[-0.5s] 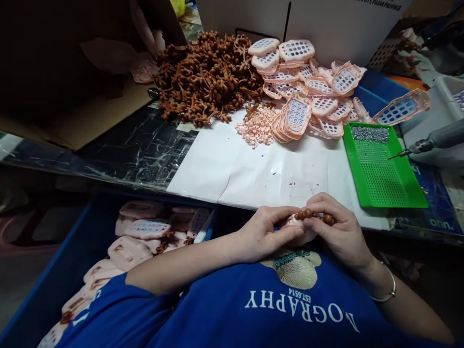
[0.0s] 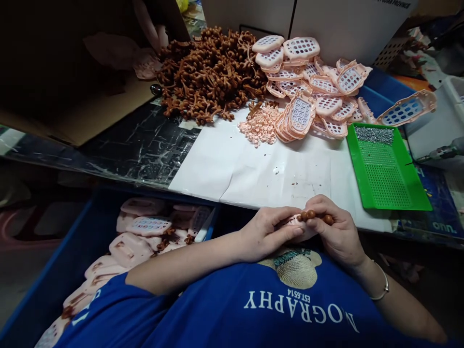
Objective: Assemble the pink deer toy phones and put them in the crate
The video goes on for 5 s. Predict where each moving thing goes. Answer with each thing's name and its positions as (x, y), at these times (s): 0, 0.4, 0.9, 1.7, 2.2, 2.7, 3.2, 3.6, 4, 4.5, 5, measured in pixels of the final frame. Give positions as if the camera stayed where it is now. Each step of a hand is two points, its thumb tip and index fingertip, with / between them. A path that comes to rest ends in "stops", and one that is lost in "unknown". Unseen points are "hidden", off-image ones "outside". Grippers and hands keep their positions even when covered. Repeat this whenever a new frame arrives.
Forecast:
pink deer toy phone with antlers: (302, 227) (301, 222) (298, 220) (304, 186) (322, 211) (338, 198) stops
grey electric screwdriver: (451, 150) (451, 150) (451, 150) (451, 150) hidden outside outside outside hidden hidden hidden
left hand: (301, 229)/(308, 219) (293, 216)/(303, 210) (294, 227)/(302, 213) (298, 174)/(294, 165) (340, 198)/(335, 193) (356, 187)/(343, 179) (357, 185)/(342, 177) (354, 187)/(341, 178) (355, 187)/(339, 178) stops
right hand: (307, 219)/(306, 218) (305, 207)/(304, 194) (307, 219)/(305, 218) (314, 197)/(312, 191) outside/(441, 144) (453, 115)/(463, 111) (447, 122)/(457, 119) (457, 117)/outside outside (435, 148)/(449, 126) (402, 161)/(408, 149)

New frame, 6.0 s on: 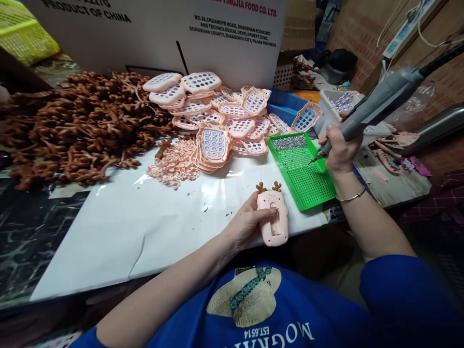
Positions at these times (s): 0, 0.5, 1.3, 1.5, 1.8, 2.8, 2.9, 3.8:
pink deer toy phone with antlers: (273, 217) (273, 219) (273, 222) (268, 240) (275, 249) (250, 202) (249, 202) (253, 203)
grey electric screwdriver: (377, 106) (358, 131) (354, 129) (390, 103) (368, 110) (357, 169) (359, 169) (339, 148)
left hand: (280, 210)/(273, 196) (282, 212)/(275, 196) (280, 214)/(276, 200) (279, 234)/(278, 220) (283, 265)/(293, 250) (252, 195)/(259, 190) (252, 194)/(259, 190) (260, 195)/(264, 189)
right hand: (329, 124)/(341, 116) (285, 167)/(297, 145) (288, 171)/(294, 148) (323, 136)/(334, 122) (328, 128)/(340, 122) (283, 204)/(296, 168) (281, 203)/(292, 170) (276, 196)/(282, 172)

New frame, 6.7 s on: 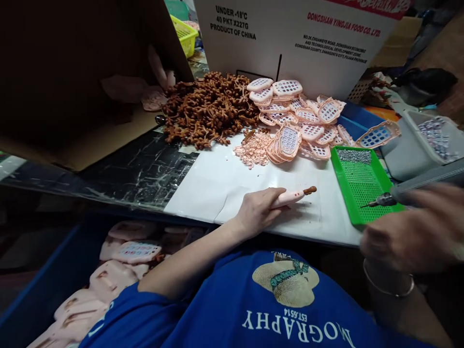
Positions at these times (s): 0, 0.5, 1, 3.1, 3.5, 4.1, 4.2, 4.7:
pink deer toy phone with antlers: (289, 197) (280, 197) (259, 213) hidden hidden hidden hidden hidden
grey electric screwdriver: (431, 184) outside stops
pink phone back shell: (154, 100) (154, 100) (154, 100) hidden (121, 81) (176, 113) (225, 145) (273, 212)
circuit board with keypad: hidden hidden hidden hidden hidden (216, 158) (264, 187) (305, 198)
small round black speaker: (160, 119) (160, 119) (160, 119) hidden hidden (218, 178) (255, 205) (289, 206)
left hand: (286, 208)/(289, 197) (285, 206)/(287, 194) (263, 194)/(273, 202) unknown
right hand: (345, 209)/(349, 183) (288, 198)/(284, 188) (267, 216)/(259, 210) (278, 210)/(273, 207) (278, 209)/(273, 207) (270, 204)/(266, 187) (276, 204)/(266, 186) (312, 203)/(312, 184)

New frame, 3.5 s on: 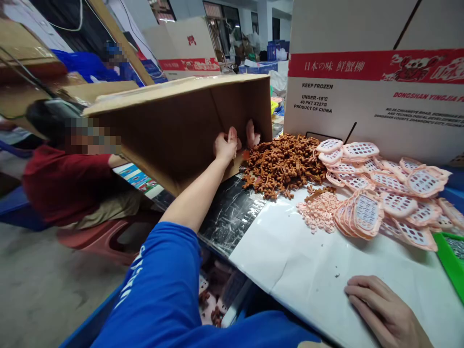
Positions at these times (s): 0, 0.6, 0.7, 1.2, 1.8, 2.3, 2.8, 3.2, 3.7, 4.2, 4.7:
pink phone back shell: (233, 140) (285, 191) (322, 226) (352, 308) (352, 308) (352, 308) (352, 308) (352, 308) (352, 308) (352, 308) (366, 316)
circuit board with keypad: hidden (312, 238) (373, 302) (405, 304) (404, 307) (405, 292) (346, 267) (338, 265) (341, 272) (355, 277) (396, 295)
small round black speaker: hidden (315, 282) outside (401, 333) (416, 321) (422, 317) (368, 313) (369, 308) (367, 314) (367, 314) (386, 331)
left hand: (234, 133)/(232, 139) (292, 198)/(282, 181) (336, 241)/(320, 209) (340, 318)/(329, 312) (411, 340)/(408, 293) (420, 321)/(408, 265) (354, 294)/(344, 252) (349, 295)/(336, 250) (351, 306)/(341, 255) (361, 312)/(354, 257) (384, 341)/(377, 253)
right hand: (357, 302)/(348, 294) (356, 303)/(343, 266) (372, 313)/(345, 266) (423, 323)/(416, 282) (426, 336)/(414, 317) (446, 334)/(434, 328) (383, 324)/(377, 322) (381, 319)/(378, 317) (383, 323)/(374, 317) (385, 328)/(372, 314) (397, 301)/(396, 296)

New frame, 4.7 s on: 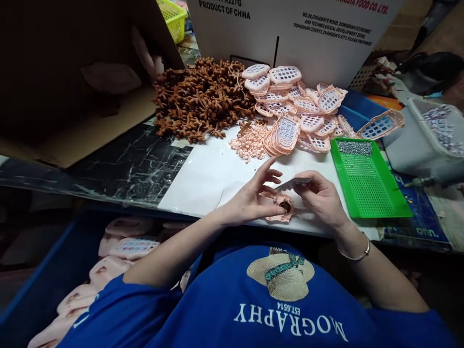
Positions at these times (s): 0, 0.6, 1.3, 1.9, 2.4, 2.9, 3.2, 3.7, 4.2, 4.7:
pink phone back shell: (279, 207) (285, 209) (283, 209) (286, 211) stops
circuit board with keypad: (293, 184) (313, 189) (306, 204) (298, 194) (300, 194) (301, 191) (302, 191) (297, 194) stops
left hand: (283, 212)/(280, 158) (287, 203)/(289, 202) (284, 212)/(285, 214) (285, 211)/(284, 216) (286, 210)/(283, 214) (287, 212)/(283, 213) (286, 210)/(281, 213) (284, 210)/(280, 212) (285, 212)/(283, 212) (284, 214)/(286, 213)
right hand: (293, 187)/(294, 184) (313, 192)/(314, 192) (307, 204)/(303, 201) (300, 192)/(296, 188) (303, 192)/(299, 186) (304, 190)/(300, 186) (304, 191)/(300, 186) (300, 194)/(294, 184) (301, 197)/(293, 185) (298, 194)/(291, 184)

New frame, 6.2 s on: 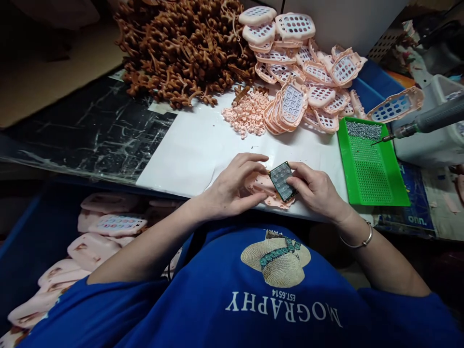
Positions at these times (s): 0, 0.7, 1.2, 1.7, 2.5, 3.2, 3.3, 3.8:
pink phone back shell: (268, 190) (279, 195) (279, 196) (279, 196) (284, 196) (274, 192) stops
circuit board with keypad: (283, 181) (281, 191) (282, 193) (282, 193) (284, 192) (276, 190) stops
left hand: (265, 195)/(272, 173) (278, 207)/(273, 156) (280, 208)/(274, 156) (280, 208)/(274, 155) (282, 207)/(283, 197) (271, 202)/(284, 166) stops
right hand: (287, 178)/(282, 171) (285, 185)/(273, 178) (286, 187)/(274, 181) (285, 187)/(273, 182) (288, 191)/(280, 182) (286, 202)/(280, 194) stops

